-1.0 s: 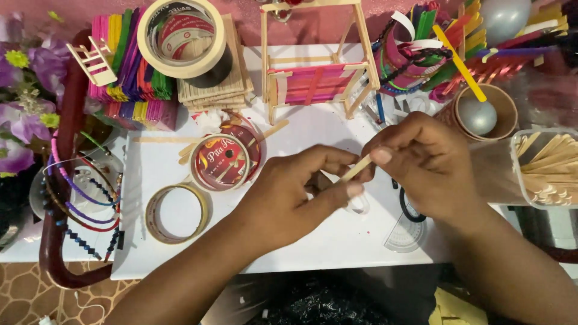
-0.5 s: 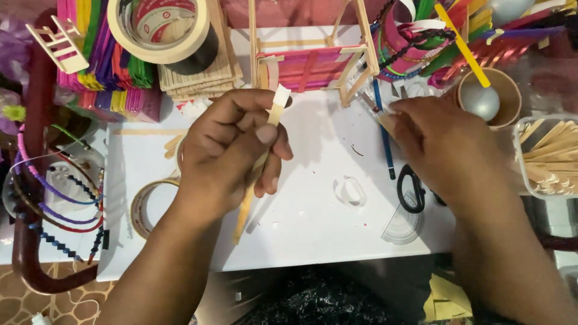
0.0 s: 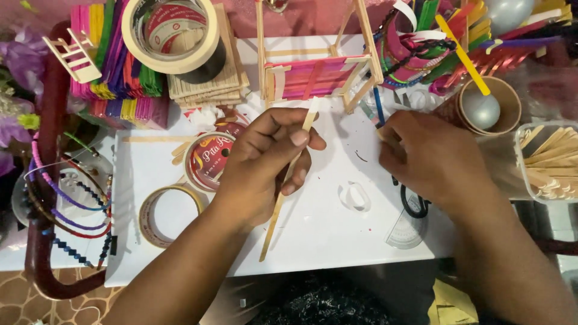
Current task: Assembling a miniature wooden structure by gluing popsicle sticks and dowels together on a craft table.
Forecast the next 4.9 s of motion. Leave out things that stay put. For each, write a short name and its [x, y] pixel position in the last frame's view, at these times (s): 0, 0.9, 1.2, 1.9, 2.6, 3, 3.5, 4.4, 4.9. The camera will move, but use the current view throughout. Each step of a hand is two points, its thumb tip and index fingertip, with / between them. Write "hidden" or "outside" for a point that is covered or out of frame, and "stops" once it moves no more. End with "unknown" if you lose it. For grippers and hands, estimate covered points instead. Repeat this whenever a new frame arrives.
long wooden stick with white taped tip: [287, 181] [309, 193] [309, 191] [298, 184] [301, 186] [306, 190] [308, 186] [316, 187] [319, 187]
small metal cutter blade: [371, 121] [362, 148] [358, 144] [337, 130] [341, 130] [345, 131] [350, 131] stops
left hand: [303, 136]/[304, 122] [329, 152]/[337, 131] [327, 147]/[336, 128] [317, 136]/[321, 110] [321, 139]/[326, 114] [323, 141]/[329, 115] [324, 142]/[329, 116] [330, 147]/[330, 115] [332, 151]/[330, 115]
right hand: [386, 150]/[394, 139] [371, 169]/[362, 138] [366, 162]/[357, 126] [348, 143]/[330, 113] [350, 143]/[334, 114] [354, 140]/[336, 114] [359, 140]/[340, 117] stops

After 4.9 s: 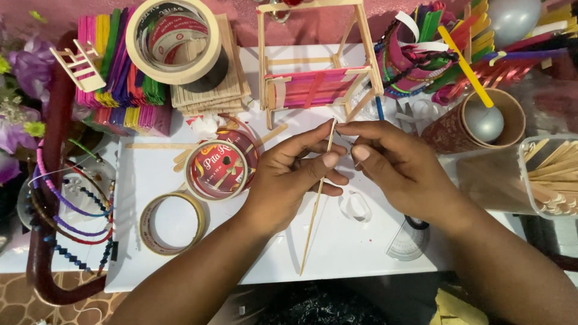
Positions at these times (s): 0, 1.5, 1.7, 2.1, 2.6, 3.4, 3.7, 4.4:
long wooden stick with white taped tip: [318, 197] [294, 213] [297, 211] [304, 216] [328, 190] [319, 210] stops
small metal cutter blade: [351, 142] [350, 153] [348, 156] [333, 202] [327, 203] [347, 150] stops
left hand: [332, 161]/[330, 124] [293, 135]/[312, 142] [298, 125]/[317, 144] [300, 125]/[327, 131] [299, 128]/[331, 124] [326, 156]/[342, 150] [326, 158]/[342, 136] [330, 158]/[341, 136]
right hand: [359, 151]/[341, 128] [361, 163]/[343, 129] [357, 166]/[341, 132] [346, 207]/[325, 177] [335, 210]/[306, 200] [356, 162]/[341, 137] stops

